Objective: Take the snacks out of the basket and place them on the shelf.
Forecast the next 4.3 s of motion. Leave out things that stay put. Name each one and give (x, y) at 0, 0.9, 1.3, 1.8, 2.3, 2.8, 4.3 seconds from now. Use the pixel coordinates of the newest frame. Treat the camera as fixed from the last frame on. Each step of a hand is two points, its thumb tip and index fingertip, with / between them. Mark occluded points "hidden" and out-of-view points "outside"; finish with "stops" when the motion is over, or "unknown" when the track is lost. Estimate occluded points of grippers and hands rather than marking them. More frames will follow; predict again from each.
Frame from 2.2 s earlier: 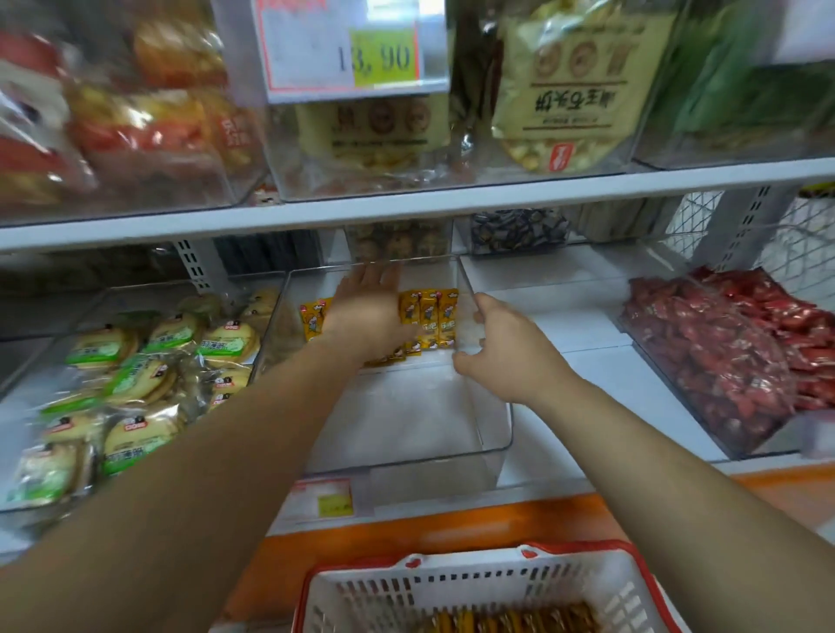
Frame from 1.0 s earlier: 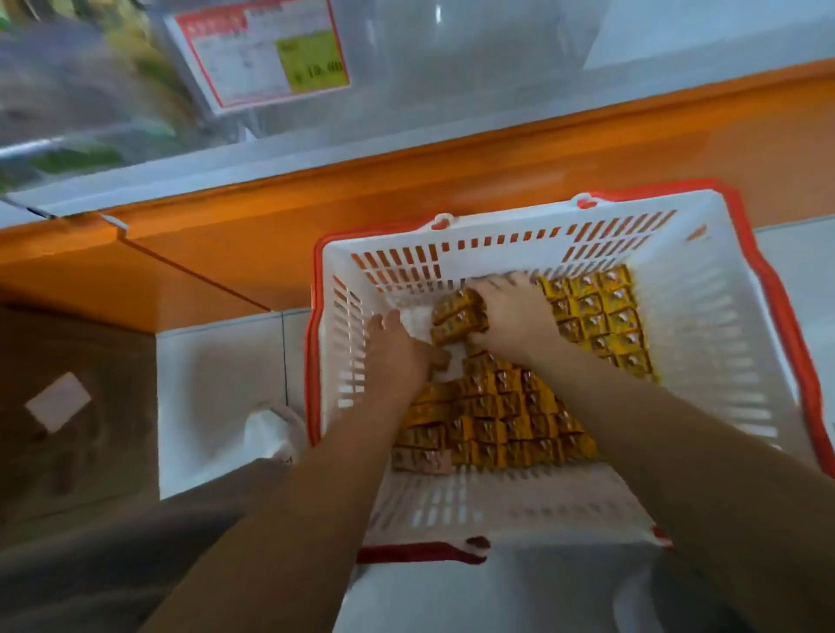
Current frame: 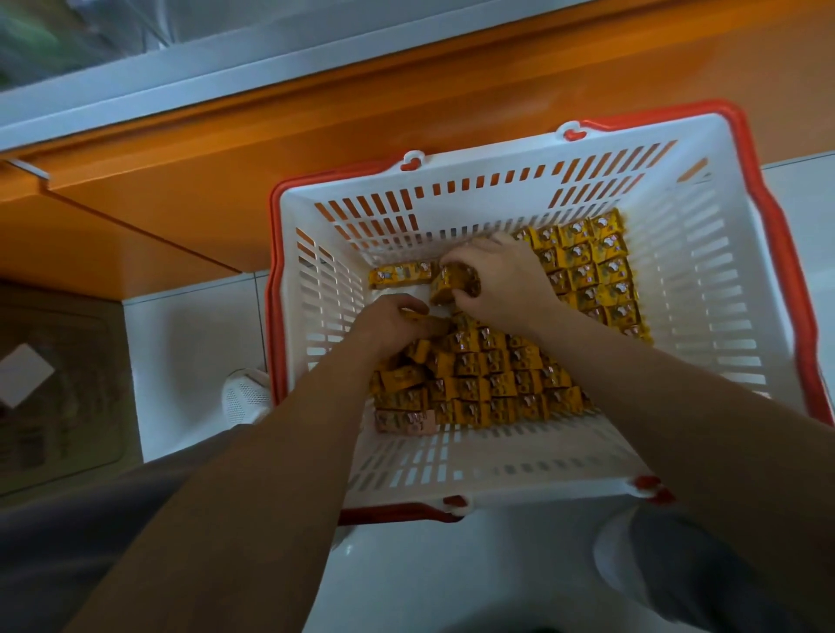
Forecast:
yellow snack packet: hidden hidden hidden hidden hidden (385, 277) (492, 229)
yellow snack packet: hidden hidden hidden (453, 279) (437, 261) hidden (461, 370)
yellow snack packet: hidden hidden (426, 303) (420, 244) (366, 211) (245, 284) (329, 291)
yellow snack packet: hidden hidden (410, 290) (405, 248) (332, 203) (207, 283) (285, 277)
left hand: (441, 324)/(426, 311) (428, 296)/(410, 265) (445, 321)/(406, 265) (422, 256)/(422, 270) (383, 242)/(343, 193) (261, 302)/(230, 261) (355, 336)/(320, 271)
right hand: (456, 288)/(447, 260) (437, 285)/(438, 259) (445, 284)/(443, 261) (441, 220)/(437, 216) (437, 175)/(429, 208) (390, 288)/(385, 267) (452, 255)/(472, 261)

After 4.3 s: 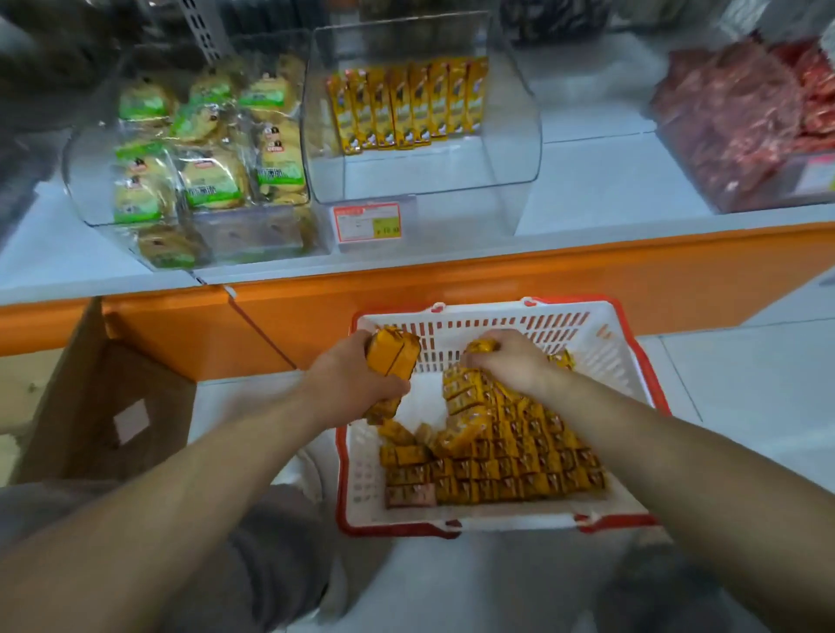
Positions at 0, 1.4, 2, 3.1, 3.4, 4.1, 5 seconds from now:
yellow snack packet: (483, 347) (531, 313) (502, 236) (344, 106) (343, 107) (344, 117) (341, 115)
yellow snack packet: (462, 431) (484, 386) (416, 232) (243, 142) (255, 149) (268, 154) (403, 148)
yellow snack packet: (402, 363) (424, 335) (393, 214) hidden hidden hidden (381, 137)
yellow snack packet: (382, 354) (397, 323) (369, 223) (188, 143) (204, 151) (219, 154) (357, 154)
left hand: (413, 385)/(396, 354) (436, 346)/(424, 340) (441, 233)/(417, 237) (244, 134)/(231, 144) (255, 142)/(237, 152) (270, 149)/(254, 162) (427, 167)/(411, 164)
right hand: (460, 359)/(471, 364) (493, 354)/(478, 323) (460, 191)/(446, 203) (350, 113)/(342, 84) (349, 107)/(342, 89) (359, 138)/(342, 84) (393, 112)/(404, 127)

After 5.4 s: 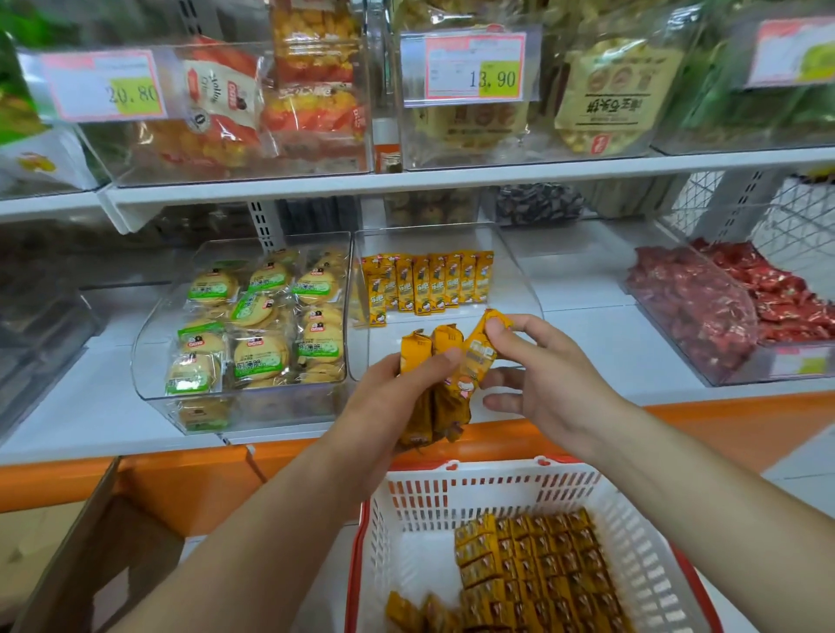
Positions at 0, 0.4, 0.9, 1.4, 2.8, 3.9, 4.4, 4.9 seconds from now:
yellow snack packet: (476, 355) (441, 306) (394, 300) stops
yellow snack packet: (447, 372) (361, 336) (301, 329) (334, 343) (437, 374) (406, 295) stops
yellow snack packet: (415, 372) (327, 334) (267, 324) (301, 334) (381, 351) (345, 343) (454, 367) (451, 364)
left hand: (466, 351)/(458, 365) (367, 326)/(360, 331) (308, 317)/(305, 321) (340, 331)/(333, 325) (406, 329)/(405, 336) (367, 346)/(357, 338) (477, 388)/(450, 342) (465, 364)/(442, 330)
right hand: (484, 321)/(480, 330) (449, 297)/(461, 277) (389, 286)/(398, 268) (391, 295)/(402, 278) (434, 371)/(430, 323) (409, 304)/(414, 288) (463, 361)/(470, 349) (462, 391)/(459, 386)

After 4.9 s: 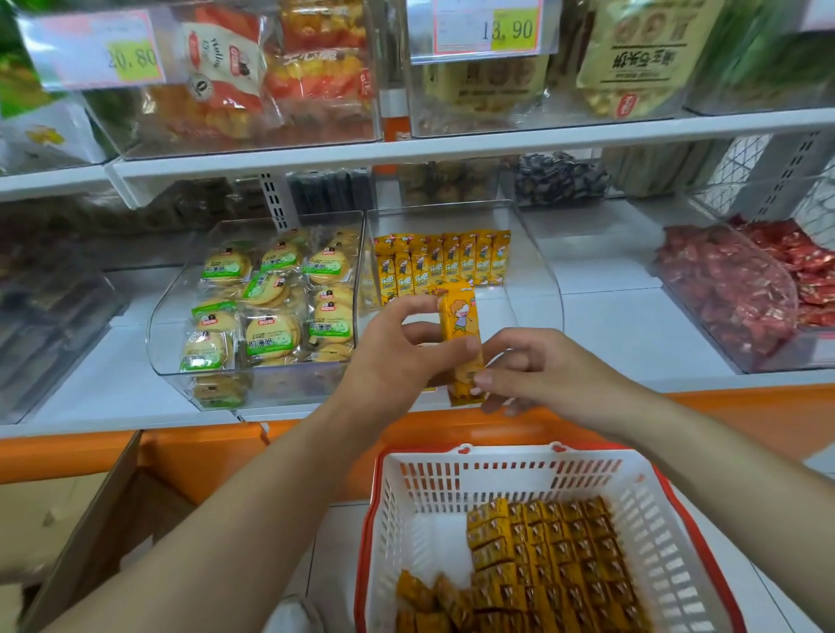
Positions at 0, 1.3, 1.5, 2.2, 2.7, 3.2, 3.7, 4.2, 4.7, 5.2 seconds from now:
yellow snack packet: (461, 342) (439, 277) stops
yellow snack packet: hidden hidden hidden hidden hidden hidden (487, 592) (488, 578) (495, 562) (563, 526)
yellow snack packet: hidden hidden hidden hidden hidden hidden hidden hidden (482, 596) (560, 600)
pair of yellow snack packets: hidden hidden hidden (434, 613) (454, 594) (459, 598) (459, 573) (464, 556) (460, 564) (484, 564)
left hand: (475, 343)/(453, 308) (379, 343)/(356, 319) (379, 344)/(357, 319) (474, 492)/(467, 470) (454, 612)/(433, 568) (484, 622)/(453, 573) (450, 575)/(456, 567) (475, 555)/(458, 543) (469, 548)/(463, 535) (513, 535)/(520, 518)
right hand: (471, 370)/(469, 365) (435, 266)/(433, 244) (438, 267)/(448, 245) (518, 464)/(516, 456) (478, 608)/(474, 563) outside/(472, 563) (486, 624)/(472, 572) (476, 603)/(477, 549) (483, 588)/(483, 545) (549, 534)/(538, 475)

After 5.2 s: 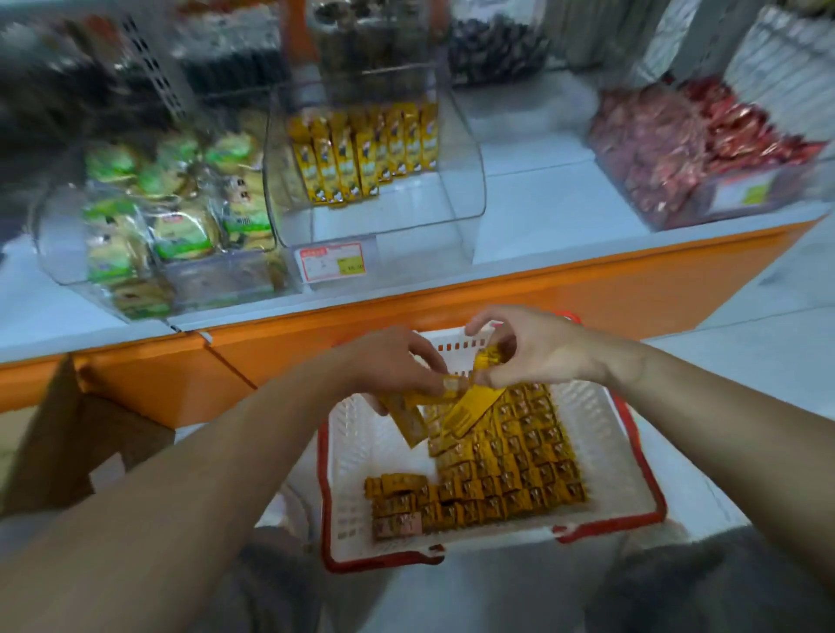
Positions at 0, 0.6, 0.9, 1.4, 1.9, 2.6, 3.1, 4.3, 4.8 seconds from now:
yellow snack packet: (488, 372) (499, 350) (506, 347) (492, 344) (486, 364) (500, 367) (511, 369) (470, 313) (491, 323)
yellow snack packet: (467, 411) (478, 422) (478, 422) (478, 422) (478, 422) (463, 425) (435, 310) (347, 250) (361, 244)
pair of yellow snack packets: (415, 407) (447, 367) (446, 347) (430, 301) (389, 349) (389, 410) (383, 360) (358, 292) (358, 296)
left hand: (444, 385)/(451, 372) (467, 340)/(461, 328) (457, 304)/(458, 314) (428, 291)/(421, 277) (414, 343)/(398, 341) (410, 408)/(398, 395) (413, 347)/(404, 353) (419, 282)/(414, 285) (420, 289)/(412, 288)
right hand: (475, 380)/(466, 334) (462, 294)/(468, 300) (451, 299)/(451, 317) (449, 304)/(453, 287) (445, 342)/(446, 332) (472, 447)/(460, 427) (450, 317)/(449, 329) (446, 295)/(440, 269) (472, 264)/(426, 279)

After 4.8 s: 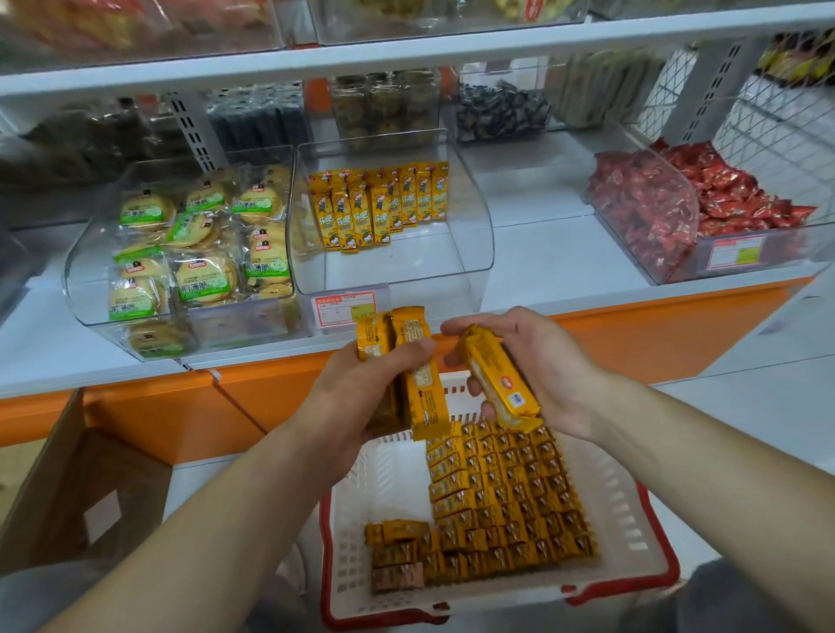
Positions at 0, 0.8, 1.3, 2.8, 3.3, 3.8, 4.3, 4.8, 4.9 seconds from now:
yellow snack packet: (500, 378) (405, 223) (386, 194) (392, 208) stops
yellow snack packet: (420, 372) (300, 272) (268, 245) (409, 266) (444, 260) (408, 185) (411, 203) (384, 184) (384, 184)
pair of yellow snack packets: (376, 355) (264, 255) (235, 233) (350, 271) (365, 268) (318, 253) (307, 253) (359, 265) (373, 263)
left hand: (433, 346)/(423, 342) (323, 250)/(328, 257) (284, 224)/(292, 228) (386, 243)/(394, 250) (394, 256)/(393, 256) (341, 239)/(339, 242) (331, 240)/(321, 243) (376, 257)/(376, 247) (392, 257)/(394, 247)
right hand: (481, 322)/(437, 334) (396, 189)/(415, 170) (378, 201)/(383, 177) (435, 281)/(402, 248) (431, 259)/(431, 237) (401, 189)/(415, 161) (415, 204)/(413, 197) (379, 257)/(373, 223) (377, 288)/(387, 233)

